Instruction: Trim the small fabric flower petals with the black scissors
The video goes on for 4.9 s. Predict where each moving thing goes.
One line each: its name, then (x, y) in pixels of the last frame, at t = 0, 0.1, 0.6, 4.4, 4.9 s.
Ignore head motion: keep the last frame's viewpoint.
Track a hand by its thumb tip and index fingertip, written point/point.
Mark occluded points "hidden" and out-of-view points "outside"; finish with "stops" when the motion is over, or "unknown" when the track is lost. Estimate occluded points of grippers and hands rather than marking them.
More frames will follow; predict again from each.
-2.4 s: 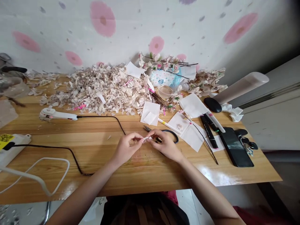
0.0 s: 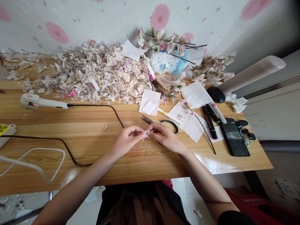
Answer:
black scissors: (160, 124) (160, 124) (158, 130) (171, 134) (146, 158)
small pale fabric flower: (145, 134) (145, 134) (144, 128) (141, 123) (134, 125)
left hand: (146, 134)/(145, 134) (146, 134)/(145, 134) (142, 129)/(141, 129) (144, 122)/(137, 122) (135, 126)/(129, 127)
right hand: (146, 132)/(147, 135) (146, 132)/(147, 135) (161, 131)/(161, 130) (165, 135)/(163, 134) (147, 174)/(140, 166)

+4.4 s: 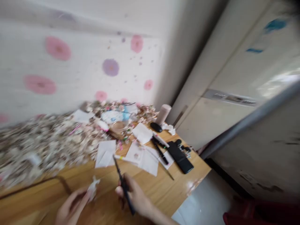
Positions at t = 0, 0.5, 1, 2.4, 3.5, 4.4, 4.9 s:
black scissors: (123, 186) outside outside outside outside stops
small pale fabric flower: (93, 187) (80, 197) (84, 201) (85, 203) (87, 206) (87, 207) (87, 203)
left hand: (95, 185)/(91, 187) (80, 197)/(75, 202) (84, 204)/(80, 207) (85, 206)/(85, 206) (89, 208)/(89, 207) (89, 208)/(89, 208) (88, 204)/(90, 203)
right hand: (114, 191)/(120, 189) outside outside outside outside outside outside

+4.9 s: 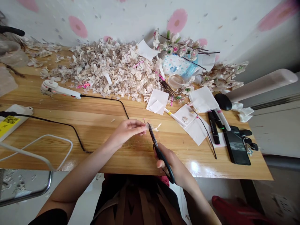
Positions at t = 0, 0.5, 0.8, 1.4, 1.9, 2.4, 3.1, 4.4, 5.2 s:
black scissors: (158, 151) (161, 158) (180, 126) (166, 120) (167, 120) (166, 121) (165, 121) (167, 121) (163, 123)
small pale fabric flower: (146, 127) (145, 123) (144, 126) (138, 116) stops
small white fabric petal: hidden hidden hidden (143, 126) (143, 123) (149, 128) (150, 128) (151, 126) (149, 129)
left hand: (149, 128)/(146, 128) (143, 120)/(140, 121) (147, 123)/(139, 125) (135, 114)/(135, 111) (143, 125)/(144, 128) (149, 125)/(148, 128) (152, 130)/(151, 129) (147, 125)/(149, 125) (150, 131)/(149, 131)
right hand: (158, 163)/(158, 160) (170, 177)/(157, 166) (164, 131)/(169, 131) (155, 123)/(158, 123) (158, 121)/(159, 123) (150, 129)/(156, 126) (151, 127)/(155, 125) (152, 126)/(157, 125) (149, 132)/(156, 128)

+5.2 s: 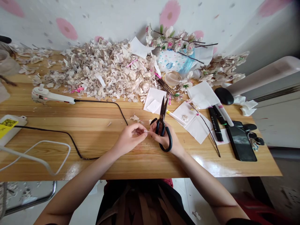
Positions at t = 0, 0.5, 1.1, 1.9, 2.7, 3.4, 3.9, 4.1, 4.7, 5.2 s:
black scissors: (161, 124) (160, 125) (163, 123) (148, 156) (139, 148) (140, 146) (143, 150) (146, 152) (149, 156) (152, 157)
small white fabric petal: (146, 131) (147, 131) (148, 129) (139, 122) (136, 125) (138, 126) (139, 127) (140, 129) (139, 132) (139, 137)
left hand: (148, 133)/(147, 133) (148, 135)/(145, 133) (151, 132)/(147, 132) (136, 121)/(134, 121) (136, 126)/(133, 125) (139, 127)/(135, 127) (140, 131)/(136, 130) (142, 132)/(138, 131) (142, 138)/(140, 137) (142, 140)/(139, 140)
right hand: (147, 135)/(154, 129) (146, 135)/(155, 131) (150, 129)/(156, 128) (146, 167)/(140, 159) (135, 162)/(131, 151) (138, 161)/(132, 149) (144, 166)/(137, 157) (146, 169)/(141, 160) (147, 174)/(151, 164) (148, 169)/(154, 165)

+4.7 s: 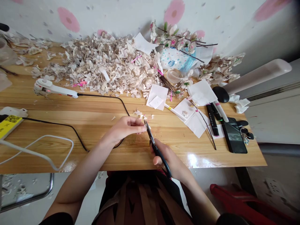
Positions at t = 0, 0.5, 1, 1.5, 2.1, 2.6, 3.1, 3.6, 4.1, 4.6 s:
black scissors: (155, 147) (157, 147) (161, 130) (162, 130) (174, 128) (188, 125) (185, 125) (170, 123) (164, 123) (165, 123)
small pale fabric flower: (138, 112) (138, 112) (138, 112) (138, 112) (138, 112) (138, 112) (140, 114) (147, 122) (148, 124) (151, 126)
small white fabric petal: (144, 125) (144, 129) (149, 133) (150, 129) (145, 123) (137, 128) (137, 128) hidden hidden hidden
left hand: (147, 130)/(145, 129) (147, 132)/(144, 132) (151, 136)/(149, 134) (152, 130)/(151, 128) (146, 125)/(145, 125) (135, 116)/(140, 111) (141, 113)/(142, 116) (151, 120)/(148, 121) (150, 122)/(149, 124) (152, 126)/(149, 128)
right hand: (155, 161)/(155, 155) (155, 157)/(158, 155) (149, 133)/(153, 134) (152, 131)/(153, 132) (170, 125)/(162, 130) (185, 123)/(178, 128) (182, 123)/(176, 127) (158, 125)/(161, 125) (152, 125)/(157, 126) (153, 126)/(158, 126)

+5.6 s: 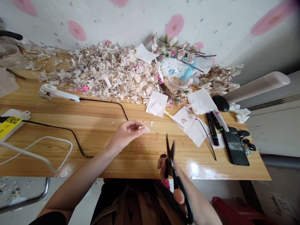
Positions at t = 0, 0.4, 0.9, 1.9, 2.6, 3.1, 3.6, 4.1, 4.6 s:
black scissors: (172, 169) (152, 161) (151, 155) (155, 159) (156, 161) (156, 158) (156, 143) (159, 125) (158, 122)
small pale fabric flower: (147, 129) (145, 130) (143, 130) (143, 132) (143, 132) (141, 132) (139, 124) (143, 124) (144, 124)
left hand: (148, 130)/(143, 128) (148, 132)/(143, 130) (149, 135)/(143, 132) (146, 135)/(142, 134) (147, 137)/(142, 135) (146, 135)/(142, 134) (143, 123)/(142, 123) (144, 125)/(145, 124) (144, 126)/(142, 127)
right hand: (177, 191)/(162, 172) (151, 168)/(147, 166) (152, 165)/(145, 162) (155, 170)/(153, 169) (153, 172)/(156, 171) (155, 171)/(158, 170) (146, 140)/(148, 146) (144, 125)/(151, 127) (142, 125)/(150, 125)

